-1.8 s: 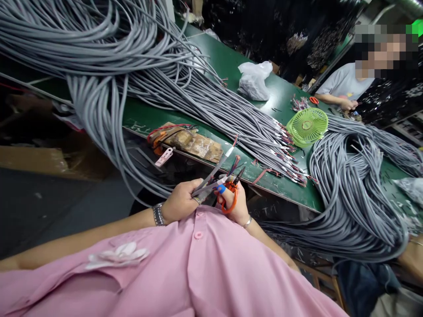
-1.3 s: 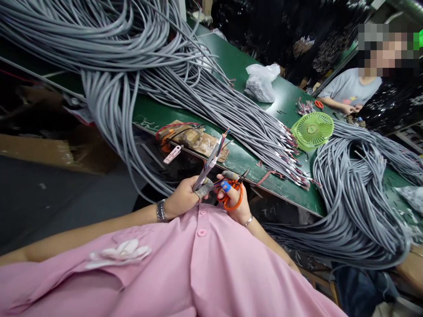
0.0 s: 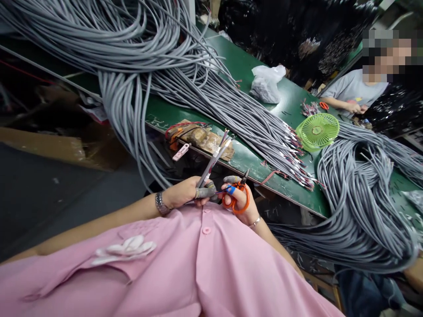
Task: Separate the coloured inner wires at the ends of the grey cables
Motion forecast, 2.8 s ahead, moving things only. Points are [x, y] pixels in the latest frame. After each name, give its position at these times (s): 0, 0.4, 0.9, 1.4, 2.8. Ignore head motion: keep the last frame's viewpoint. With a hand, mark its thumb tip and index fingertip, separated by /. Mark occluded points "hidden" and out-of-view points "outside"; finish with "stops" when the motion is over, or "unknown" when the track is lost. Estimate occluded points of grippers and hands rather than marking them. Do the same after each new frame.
bunch of grey cables: [204, 178] [209, 183] [200, 175] [205, 172] [194, 168]
orange-handled scissors: [238, 194] [234, 197] [242, 199] [228, 202] [233, 201]
left hand: [216, 193]/[209, 198] [219, 198]/[213, 198] [215, 185]/[211, 190] [218, 187]/[221, 188] [212, 179]/[213, 182]
right hand: [226, 188]/[226, 180] [222, 193]/[222, 183] [227, 197]/[231, 183] [217, 201]/[212, 198] [233, 200]/[232, 179]

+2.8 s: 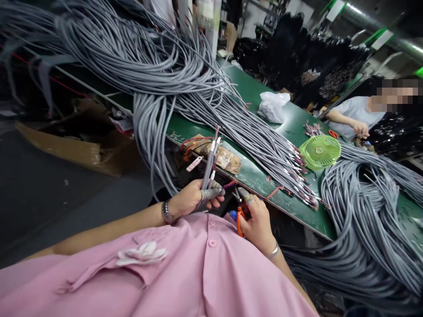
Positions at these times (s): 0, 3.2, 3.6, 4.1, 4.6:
bunch of grey cables: [206, 180] [227, 192] [215, 181] [215, 185] [215, 189]
orange-handled scissors: [239, 215] [246, 222] [237, 212] [234, 210] [228, 215]
right hand: [239, 214]/[239, 193] [242, 219]/[247, 198] [240, 215]/[240, 198] [236, 212]/[238, 196] [230, 214]/[230, 205]

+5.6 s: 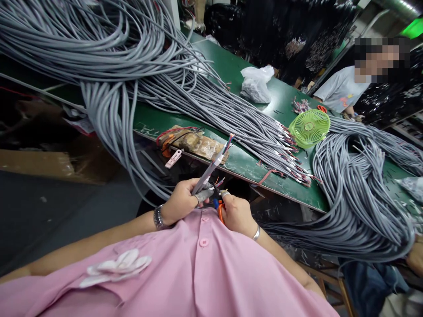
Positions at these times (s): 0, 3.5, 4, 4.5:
bunch of grey cables: [201, 183] [145, 216] [140, 213] [131, 207]
left hand: [211, 195]/[210, 193] [165, 216]/[168, 213] [161, 215]/[162, 215] [152, 208]/[156, 205]

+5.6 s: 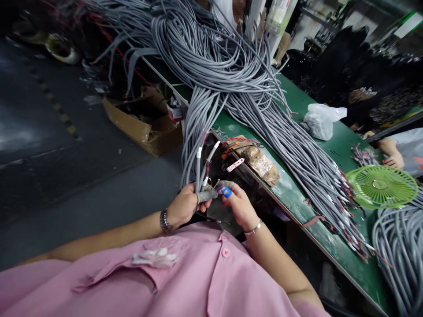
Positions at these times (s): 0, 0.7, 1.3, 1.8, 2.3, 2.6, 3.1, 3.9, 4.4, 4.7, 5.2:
bunch of grey cables: [200, 185] [203, 187] [200, 185] [201, 184] [202, 189] [197, 187] [199, 185] [204, 181] [204, 178] [208, 170] [210, 166]
left hand: [215, 193]/[209, 197] [217, 195]/[212, 202] [215, 190]/[213, 196] [215, 192]/[209, 199] [216, 196]/[212, 201] [214, 192]/[209, 199] [214, 190]/[209, 197] [218, 189]/[211, 194] [219, 185]/[212, 191] [220, 180]/[217, 183] [220, 177]/[219, 178]
right hand: [223, 189]/[220, 187] [221, 191]/[220, 189] [222, 190]/[225, 193] [227, 188]/[225, 183] [221, 190]/[225, 185] [232, 184]/[228, 183] [224, 192]/[227, 194] [227, 183]/[225, 182] [229, 180]/[228, 185] [243, 165]/[231, 168] [245, 164]/[234, 171]

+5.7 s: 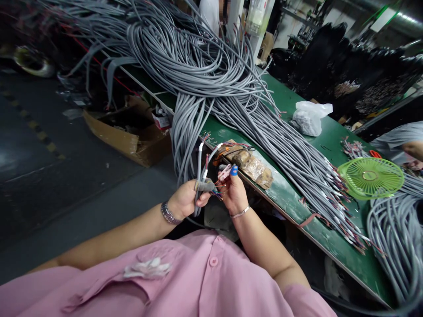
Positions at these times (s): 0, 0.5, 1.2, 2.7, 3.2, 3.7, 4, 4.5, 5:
bunch of grey cables: [201, 178] [195, 185] [198, 182] [199, 182] [196, 186] [197, 184] [198, 183] [194, 186] [197, 184]

